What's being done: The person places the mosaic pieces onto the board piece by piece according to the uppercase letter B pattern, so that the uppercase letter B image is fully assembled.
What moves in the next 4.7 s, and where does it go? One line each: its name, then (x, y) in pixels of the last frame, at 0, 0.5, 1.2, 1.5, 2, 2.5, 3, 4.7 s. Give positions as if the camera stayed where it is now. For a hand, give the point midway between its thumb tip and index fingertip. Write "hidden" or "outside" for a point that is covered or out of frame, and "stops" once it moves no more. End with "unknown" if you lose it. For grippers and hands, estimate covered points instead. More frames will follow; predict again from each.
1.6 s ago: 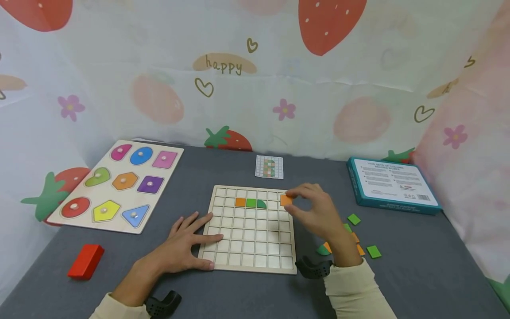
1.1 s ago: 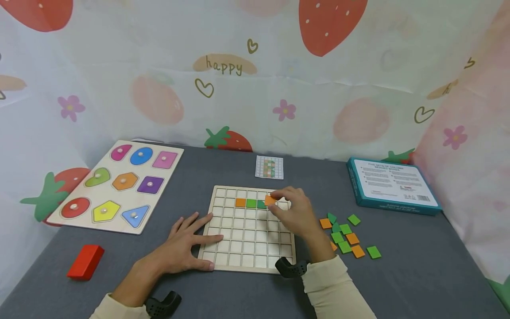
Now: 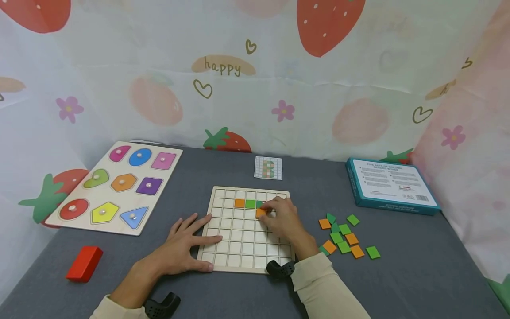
dark green quarter-circle tile: (324, 251) (324, 251) (324, 251) (324, 251) (324, 251) (324, 251) (324, 251) (314, 234)
right hand: (256, 210) (256, 210) (267, 198) (279, 198) (301, 215) (311, 228) (311, 242) (303, 231)

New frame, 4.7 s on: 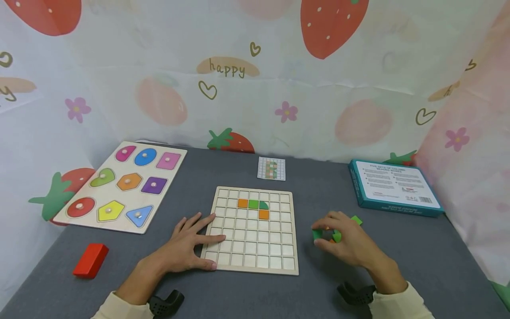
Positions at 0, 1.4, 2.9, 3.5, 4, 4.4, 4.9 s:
dark green quarter-circle tile: (317, 234) (270, 210) (263, 224) stops
right hand: (306, 231) (262, 210) (256, 221) (263, 215) (283, 208) (310, 208) (334, 207)

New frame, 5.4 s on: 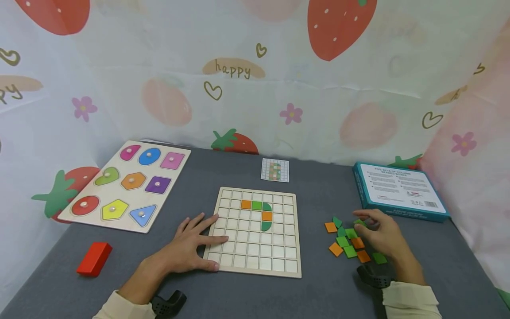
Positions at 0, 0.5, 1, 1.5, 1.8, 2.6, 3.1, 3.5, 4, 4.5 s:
light green square tile: (359, 222) (359, 223) (360, 222) (360, 211) (353, 207) (308, 203) (284, 206) (267, 210) (258, 218) (255, 224)
right hand: (343, 215) (350, 218) (351, 218) (351, 209) (342, 206) (302, 201) (279, 204) (263, 209) (255, 215) (252, 219)

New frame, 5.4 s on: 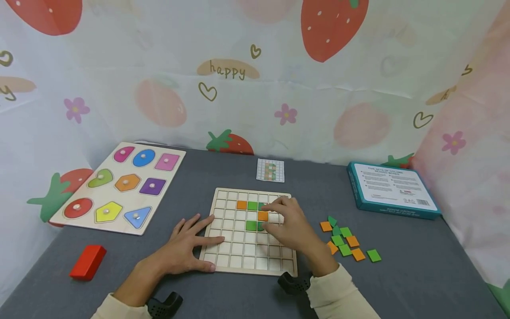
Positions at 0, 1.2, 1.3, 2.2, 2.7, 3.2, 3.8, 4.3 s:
light green square tile: (374, 255) (374, 255) (374, 255) (374, 255) (374, 256) (377, 247) (364, 228) (345, 217)
right hand: (258, 213) (338, 221) (341, 221) (358, 237) (359, 248) (361, 240) (350, 225) (332, 216)

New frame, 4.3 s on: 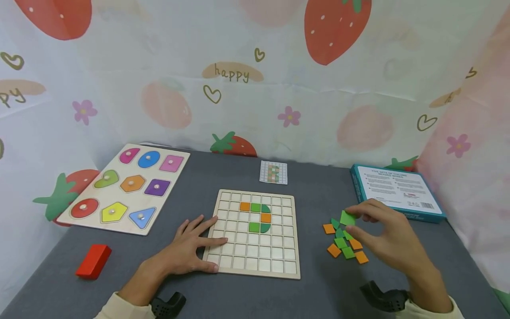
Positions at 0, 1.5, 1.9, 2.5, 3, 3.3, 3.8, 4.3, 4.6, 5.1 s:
light green square tile: (347, 219) (257, 207) (248, 209) (245, 214) stops
right hand: (335, 218) (252, 204) (245, 205) (241, 210) (240, 211) (243, 207) (258, 201) (289, 203) (312, 208) (337, 221)

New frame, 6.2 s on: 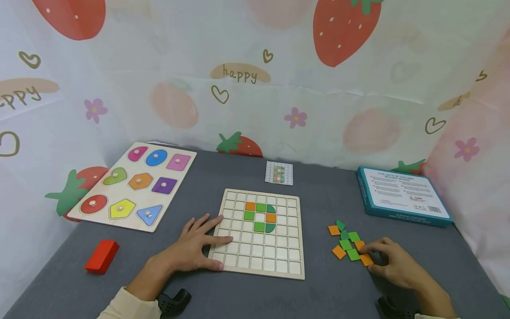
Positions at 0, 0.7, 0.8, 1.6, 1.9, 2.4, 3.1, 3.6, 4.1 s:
orange square tile: (367, 260) (368, 264) (369, 264) (360, 242) (346, 231) (310, 212) (272, 203) (256, 205) (248, 218)
right hand: (352, 255) (353, 258) (355, 260) (346, 238) (334, 228) (302, 212) (267, 202) (251, 203) (245, 215)

